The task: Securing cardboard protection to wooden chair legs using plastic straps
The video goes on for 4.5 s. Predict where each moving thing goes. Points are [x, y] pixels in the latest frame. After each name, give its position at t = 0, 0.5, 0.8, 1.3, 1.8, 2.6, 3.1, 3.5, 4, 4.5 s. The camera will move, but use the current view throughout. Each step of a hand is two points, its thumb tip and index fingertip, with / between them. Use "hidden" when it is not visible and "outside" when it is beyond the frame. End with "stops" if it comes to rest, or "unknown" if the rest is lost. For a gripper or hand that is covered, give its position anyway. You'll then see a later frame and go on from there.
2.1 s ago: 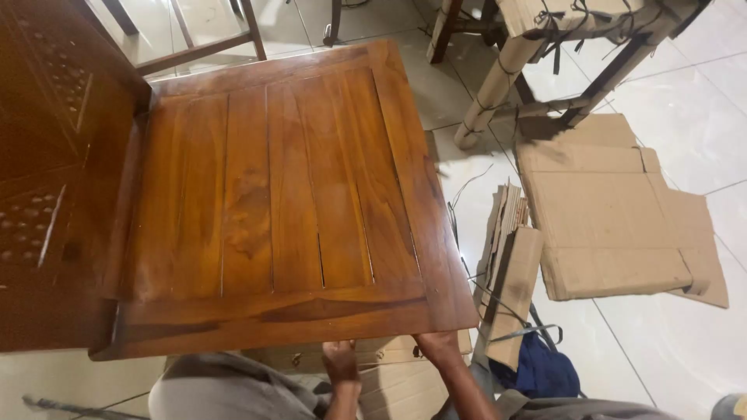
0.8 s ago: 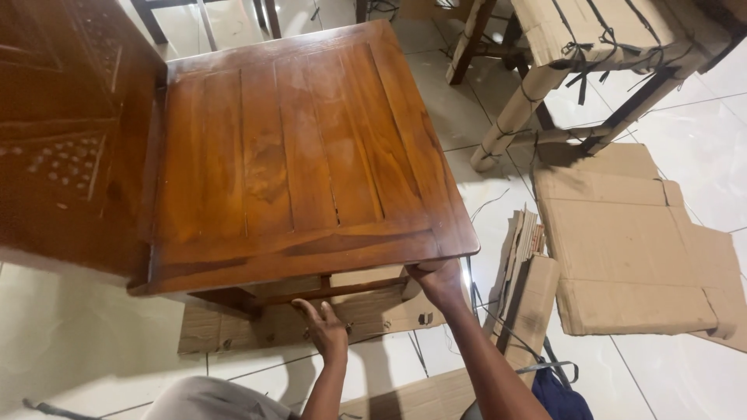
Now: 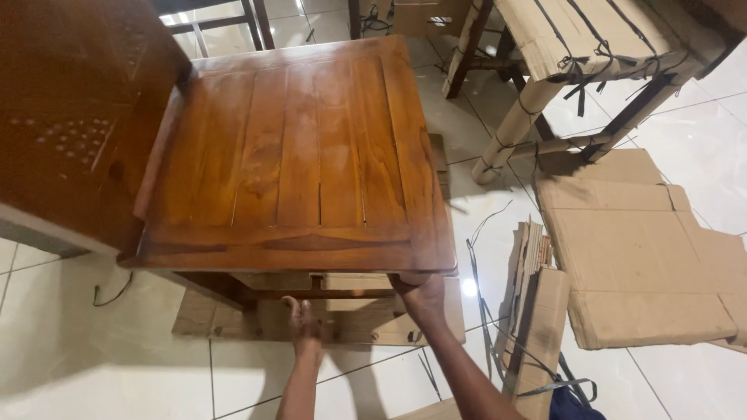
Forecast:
glossy brown wooden chair: [286, 157] [288, 178] [285, 179] [281, 183] [282, 184] [299, 180] [300, 174] stops
flat cardboard sheet with punched holes: [362, 315] [429, 288] [427, 296] [411, 289] [403, 294] [404, 291] stops
folded cardboard leg sleeve: [413, 279] [392, 346] [389, 351] [380, 375] [376, 365] [368, 388] [362, 377] [358, 391] [358, 400] [357, 406]
left hand: [304, 304]/[286, 293] [287, 317]/[268, 309] [301, 325]/[276, 314] [395, 364]/[367, 333] [402, 374]/[382, 351] [402, 384]/[366, 359] [401, 381]/[361, 356] [389, 402]/[340, 366] [371, 408]/[327, 383] outside/[334, 404]
right hand: [389, 276]/[403, 267] [358, 341]/[392, 310] [357, 346]/[392, 307] [389, 362]/[383, 333] [372, 374]/[379, 323] [374, 393]/[378, 349] [375, 381]/[373, 343] [364, 392]/[369, 342] [363, 413]/[374, 368] [364, 418]/[382, 367]

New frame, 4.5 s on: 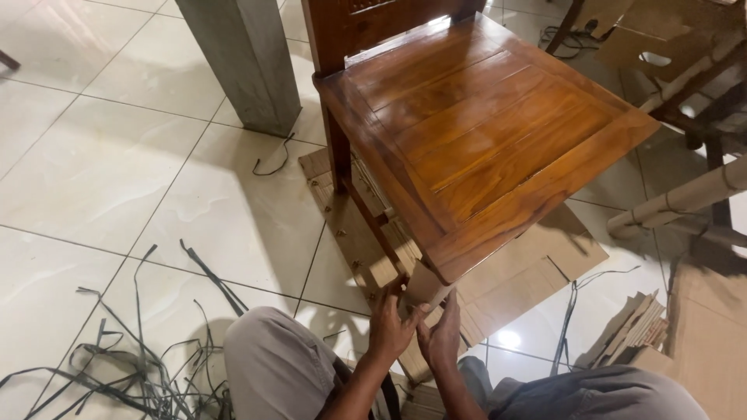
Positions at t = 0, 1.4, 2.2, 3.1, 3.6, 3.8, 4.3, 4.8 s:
folded cardboard leg sleeve: [423, 292] [387, 298] stops
short dark plastic strap: hidden hidden [234, 391] [249, 356] [239, 363] [258, 358] [276, 360] [304, 363]
long dark plastic strap: [216, 280] [216, 280] [216, 280] [216, 280] [216, 280] [226, 336] [247, 306] [247, 306]
left hand: [426, 306]/[405, 281] [303, 353]/[295, 354] [238, 397]/[211, 399] [241, 361]/[237, 359] [230, 362]/[229, 359] [247, 354]/[243, 354] [266, 368]/[261, 363] [304, 369]/[306, 367]
right hand: [419, 308]/[451, 286] [309, 379]/[319, 370] [309, 384]/[316, 366] [317, 366]/[320, 352] [308, 366]/[313, 355] [283, 370]/[282, 361] [299, 349]/[301, 324] [310, 352]/[310, 343]

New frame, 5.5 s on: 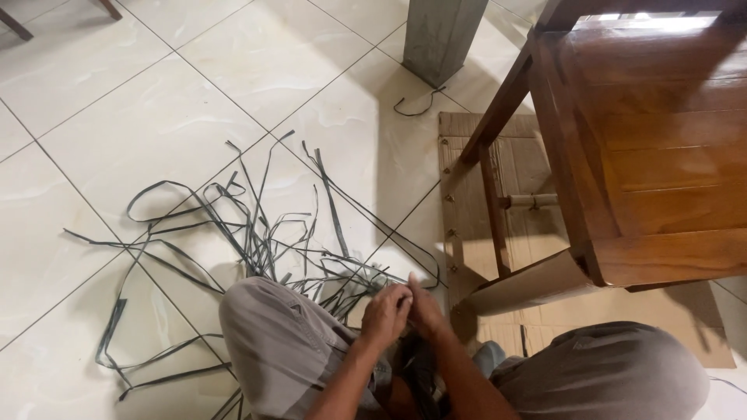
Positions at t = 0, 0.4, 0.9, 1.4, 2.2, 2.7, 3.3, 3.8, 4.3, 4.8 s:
folded cardboard leg sleeve: [530, 285] [530, 285] [530, 285] [530, 285] [530, 285] [530, 285] [577, 288] [575, 291] [574, 288] [593, 290]
short dark plastic strap: [406, 292] [411, 294] [381, 279] [380, 275] [395, 276] [445, 280] [587, 331] [619, 324] [627, 296] [657, 301]
left hand: [407, 300]/[408, 299] [410, 335]/[412, 330] [378, 278]/[370, 270] [352, 268]/[341, 265] [365, 266]/[362, 267] [444, 274]/[441, 271] [609, 317]/[581, 260] [620, 298]/[578, 259] [616, 300]/[596, 262] [591, 282]/[592, 272]
right hand: [415, 277]/[395, 296] [416, 257]/[408, 257] [389, 277]/[385, 280] [413, 284]/[416, 290] [421, 277]/[422, 272] [439, 298]/[447, 270] [565, 346]/[544, 345] [611, 340]/[580, 341] [624, 296]/[622, 293] [620, 310]/[634, 298]

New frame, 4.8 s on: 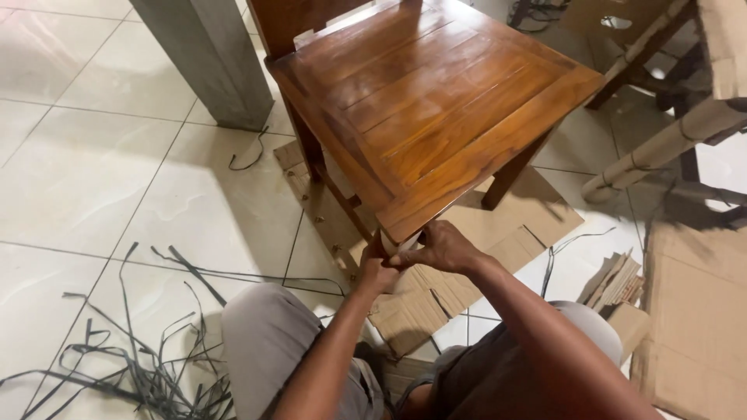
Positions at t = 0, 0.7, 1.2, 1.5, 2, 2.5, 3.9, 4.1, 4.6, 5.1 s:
folded cardboard leg sleeve: [397, 247] [387, 262] [396, 253] [393, 255] [386, 258] [389, 250] [382, 244] stops
short dark plastic strap: [418, 237] [359, 241] [374, 246] [374, 247] [375, 247] [384, 250] [393, 260] [388, 256] [387, 263] [389, 266]
left hand: [391, 242]/[390, 233] [364, 256]/[353, 242] [372, 236]/[374, 228] [370, 243]/[370, 238] [370, 246]/[373, 246] [381, 260]/[386, 261] [396, 271]/[393, 270] [396, 272]/[394, 269] [398, 273]/[394, 269] [396, 269]/[395, 259]
right hand: [393, 262]/[410, 242] [388, 259]/[403, 251] [379, 264]/[418, 264] [383, 260]/[412, 251] [384, 256]/[412, 251] [391, 256]/[422, 230] [410, 263]/[411, 257] [392, 261]/[395, 261] [396, 255]/[396, 267] [403, 272]/[407, 284]

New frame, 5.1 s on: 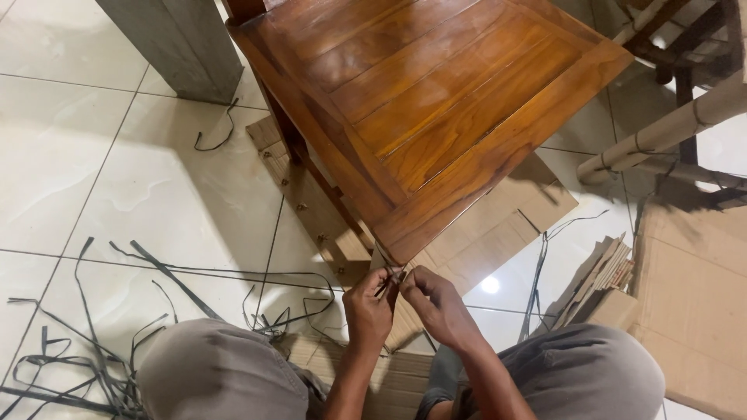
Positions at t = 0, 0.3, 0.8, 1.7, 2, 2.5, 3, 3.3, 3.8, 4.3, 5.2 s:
short dark plastic strap: [391, 280] [395, 278] [399, 282] [398, 274] [397, 272] [400, 271] [398, 270] [398, 267] [397, 268] [398, 268] [402, 265]
left hand: [399, 282]/[397, 271] [395, 282]/[399, 275] [395, 280]/[395, 275] [398, 283]/[400, 285] [396, 282]/[398, 283] [397, 285]/[394, 287] [388, 272]/[395, 272] [388, 273]/[394, 271] [393, 276]/[395, 274] [399, 283]/[396, 273] [378, 270]/[387, 283]
right hand: [407, 289]/[412, 303] [409, 297]/[413, 310] [418, 311]/[421, 320] [407, 293]/[414, 274] [405, 291]/[404, 271] [406, 290]/[401, 275] [403, 281]/[403, 278] [405, 276]/[403, 276] [406, 283]/[402, 269] [407, 279]/[403, 277] [431, 259]/[429, 253]

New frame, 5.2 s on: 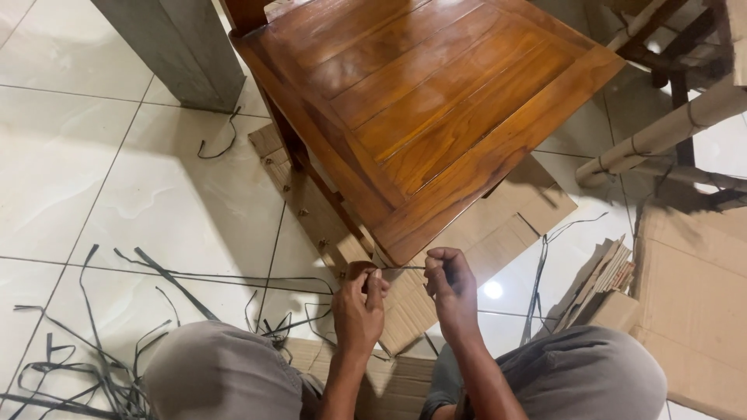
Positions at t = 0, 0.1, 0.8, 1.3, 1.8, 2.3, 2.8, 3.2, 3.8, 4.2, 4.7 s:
left hand: [377, 274]/[386, 287] [377, 279]/[384, 280] [383, 288]/[388, 285] [386, 285]/[388, 281] [382, 283]/[391, 283] [382, 284]/[395, 285] [381, 285]/[394, 283] [381, 282]/[393, 283] [394, 277]/[390, 271] stops
right hand: [429, 262]/[427, 257] [434, 261]/[430, 256] [443, 248]/[417, 256] [431, 244]/[432, 266] [435, 242]/[431, 254] [431, 245]/[423, 260] [427, 248]/[421, 270] [443, 239]/[426, 261] [411, 275]/[411, 269] [410, 289]/[410, 284] [406, 284]/[408, 278]

